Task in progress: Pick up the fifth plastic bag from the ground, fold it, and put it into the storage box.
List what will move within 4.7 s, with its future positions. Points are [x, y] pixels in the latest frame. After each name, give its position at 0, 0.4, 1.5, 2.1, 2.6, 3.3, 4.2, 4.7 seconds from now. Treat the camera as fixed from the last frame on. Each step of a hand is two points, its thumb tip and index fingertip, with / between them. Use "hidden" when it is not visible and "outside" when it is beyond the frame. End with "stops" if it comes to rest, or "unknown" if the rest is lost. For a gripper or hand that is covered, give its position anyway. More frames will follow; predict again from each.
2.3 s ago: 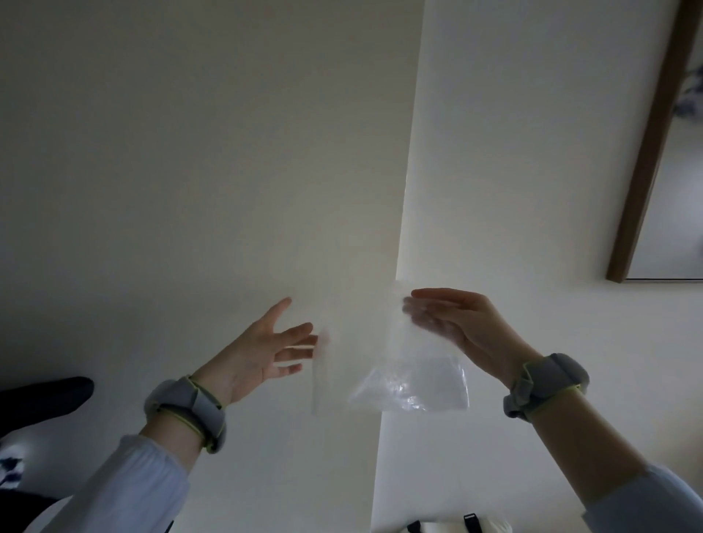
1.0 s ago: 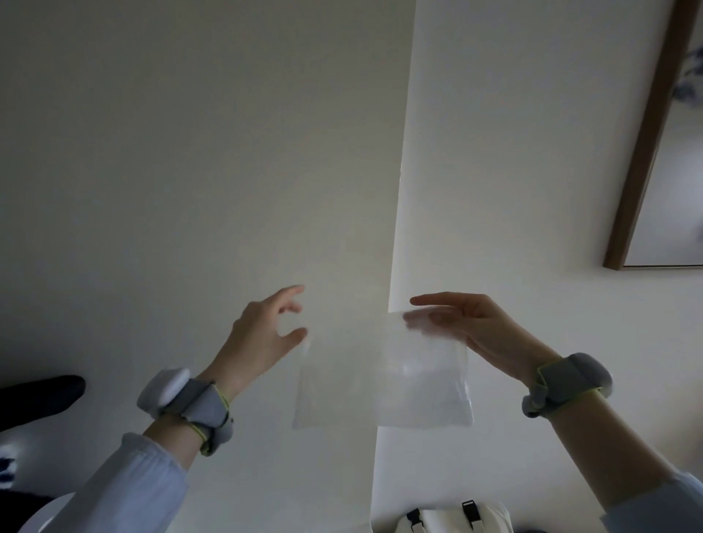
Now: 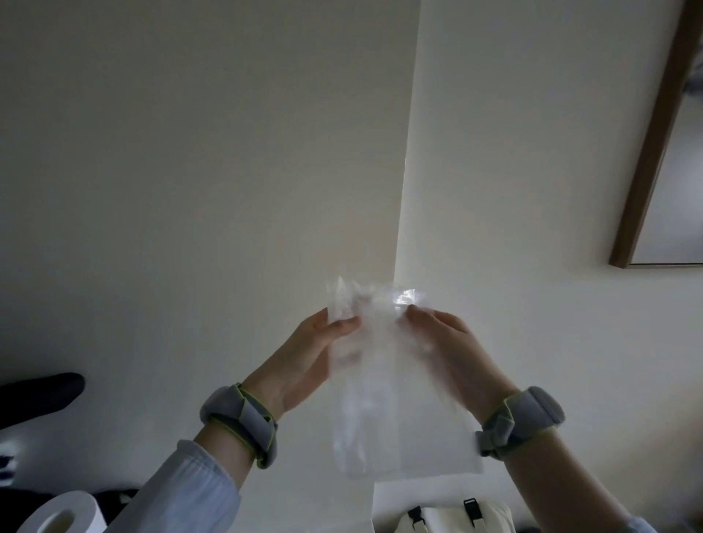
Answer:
plain clear plastic bag: [395, 382] [391, 389] [376, 353] [365, 337] [315, 398] outside outside outside
left hand: [369, 322]/[378, 300] [373, 323]/[383, 289] [321, 297]/[326, 320] [300, 301]/[297, 327] [254, 369]/[257, 385] outside outside outside
right hand: [405, 311]/[389, 326] [390, 315]/[376, 332] [427, 332]/[418, 343] [421, 316]/[389, 336] [376, 359]/[375, 380] outside outside outside

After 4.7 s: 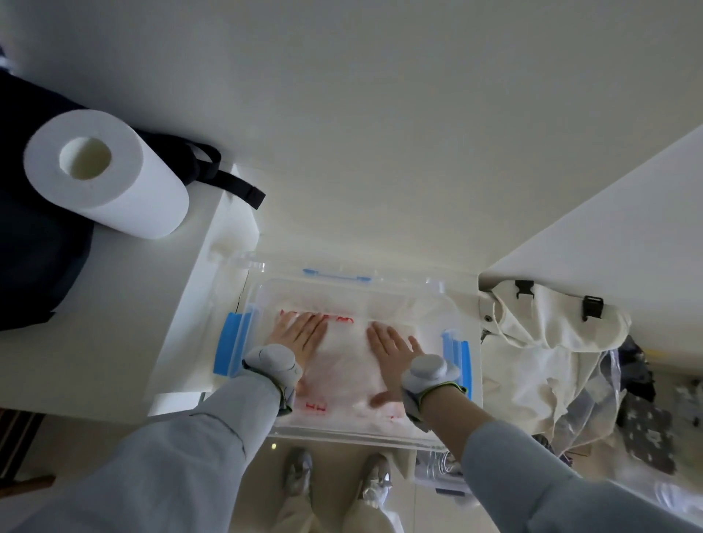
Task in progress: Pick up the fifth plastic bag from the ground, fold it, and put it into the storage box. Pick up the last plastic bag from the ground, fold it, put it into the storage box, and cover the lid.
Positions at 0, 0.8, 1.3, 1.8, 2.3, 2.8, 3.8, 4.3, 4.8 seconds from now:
smiley-face plastic bag: hidden hidden hidden hidden [470, 422] [501, 429] hidden hidden hidden
left hand: [310, 362]/[325, 315] [296, 346]/[302, 314] [324, 329]/[324, 291] [534, 388]/[541, 366] [509, 380]/[505, 361] [526, 379]/[537, 347] unknown
right hand: [365, 401]/[371, 324] [364, 391]/[369, 327] [365, 378]/[384, 317] [572, 399]/[551, 391] [485, 416]/[464, 392] [497, 383]/[491, 379] unknown

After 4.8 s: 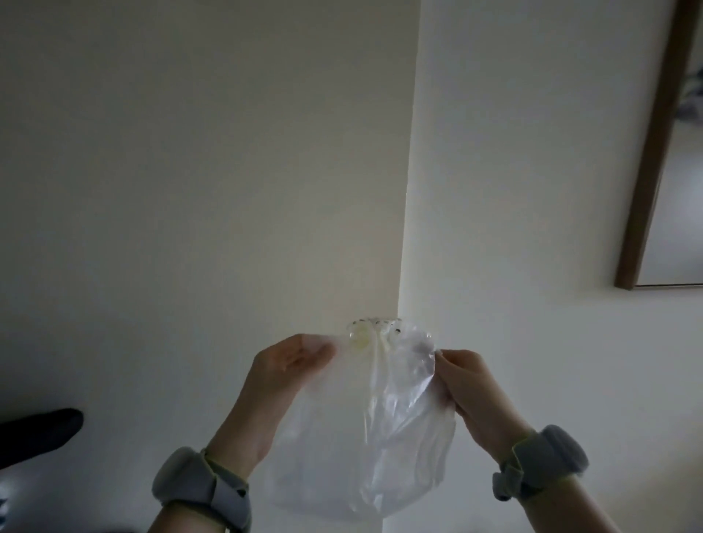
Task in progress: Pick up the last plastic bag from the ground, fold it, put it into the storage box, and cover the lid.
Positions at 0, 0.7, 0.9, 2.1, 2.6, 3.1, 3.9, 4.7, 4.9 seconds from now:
smiley-face plastic bag: [368, 418] [360, 409] [365, 401] [405, 365] [427, 363] [379, 396] [367, 406] [355, 372] [353, 385]
left hand: [331, 339]/[341, 336] [297, 325]/[313, 329] [287, 324]/[300, 336] [316, 352]/[341, 356] [320, 380]/[329, 399] [351, 291]/[350, 311] [361, 317]/[358, 312] [260, 276]/[270, 280] [291, 277]/[299, 283]
right hand: [421, 345]/[423, 374] [420, 338]/[416, 345] [447, 328]/[449, 339] [424, 280]/[423, 281] [428, 259]/[428, 262] [396, 358]/[401, 345] [433, 307]/[429, 304] [481, 314]/[479, 299] [422, 331]/[425, 289]

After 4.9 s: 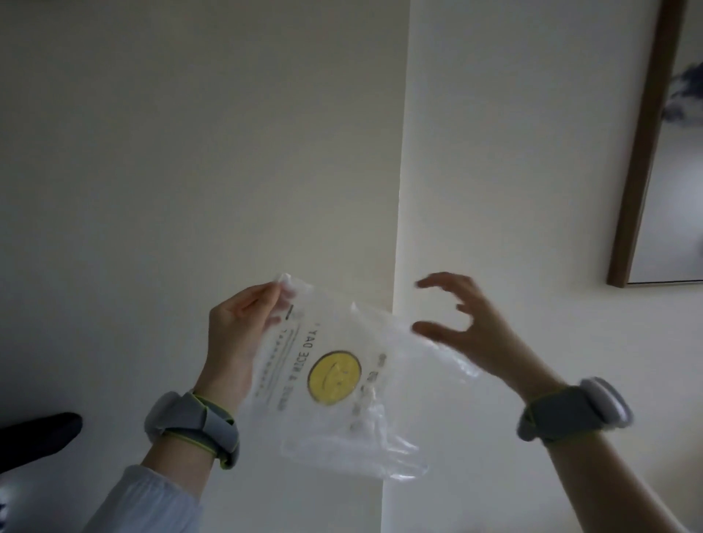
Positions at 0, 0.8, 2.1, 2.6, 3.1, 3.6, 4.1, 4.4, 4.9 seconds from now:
smiley-face plastic bag: [343, 382] [329, 399] [371, 393] [378, 421] [407, 386] [374, 357] [342, 321] [333, 314] [348, 376]
left hand: [281, 278]/[290, 284] [283, 291]/[293, 295] [286, 334]/[289, 330] [337, 351]/[342, 353] [315, 489]/[312, 492] [337, 350]/[352, 352] [289, 319]/[311, 315] [276, 366]/[295, 341] [259, 356]/[265, 362]
right hand: [410, 328]/[413, 288] [399, 374]/[394, 372] [407, 320]/[401, 315] [346, 310]/[349, 315] [391, 252]/[394, 256] [401, 229]/[423, 204] [388, 361]/[378, 364] [400, 350]/[381, 341] [418, 343]/[415, 358]

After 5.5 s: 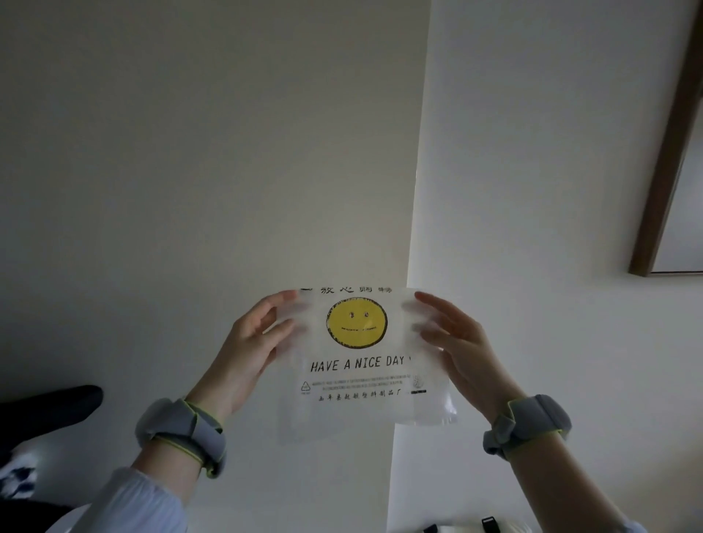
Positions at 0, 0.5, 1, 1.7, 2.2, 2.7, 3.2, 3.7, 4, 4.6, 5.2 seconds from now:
smiley-face plastic bag: [358, 354] [365, 334] [353, 334] [363, 325] [368, 329] [372, 345] [362, 311] [344, 310] [341, 312] [343, 321] [346, 318]
left hand: [297, 318]/[304, 290] [311, 338]/[319, 311] [300, 337]/[306, 299] [339, 344]/[337, 272] [305, 358]/[301, 296] [329, 319]/[340, 328] [305, 302]/[318, 310] [295, 301]/[327, 310] [289, 297]/[314, 312] [310, 294]/[319, 312] [303, 301]/[315, 299]
right hand: [420, 336]/[411, 301] [419, 350]/[413, 295] [415, 351]/[401, 309] [379, 341]/[372, 296] [424, 328]/[404, 276] [408, 318]/[374, 270] [404, 333]/[396, 339] [411, 316]/[424, 359] [406, 318]/[407, 357] [397, 317]/[396, 351] [393, 308]/[390, 302]

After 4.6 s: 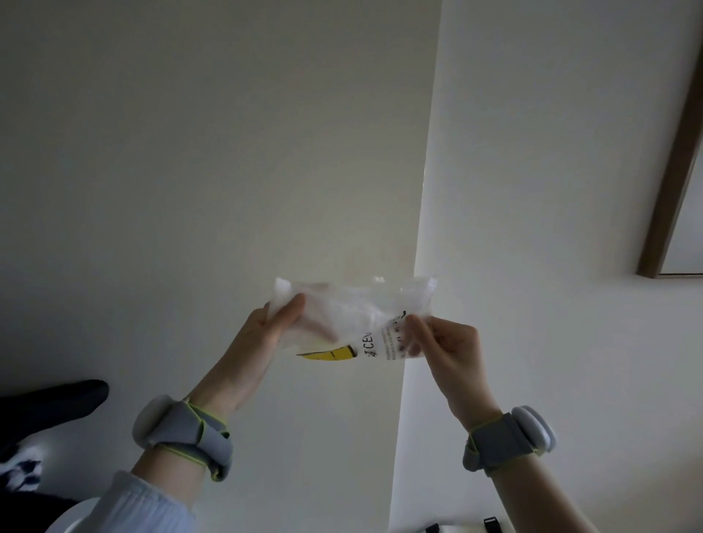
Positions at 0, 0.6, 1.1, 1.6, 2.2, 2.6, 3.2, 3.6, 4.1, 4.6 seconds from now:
smiley-face plastic bag: [351, 319] [355, 316] [340, 334] [329, 355] [332, 390] [315, 409] [283, 506] outside outside outside
left hand: [319, 292]/[328, 310] [311, 299]/[323, 296] [303, 309]/[313, 304] [310, 311]/[318, 317] [311, 321]/[300, 318] [317, 332]/[311, 332] [244, 444]/[223, 453] outside outside outside
right hand: [406, 315]/[405, 350] [403, 306]/[398, 300] [398, 307]/[390, 310] [348, 346]/[346, 322] [351, 332]/[363, 354] [331, 349]/[342, 365] [317, 444]/[320, 471] outside outside outside

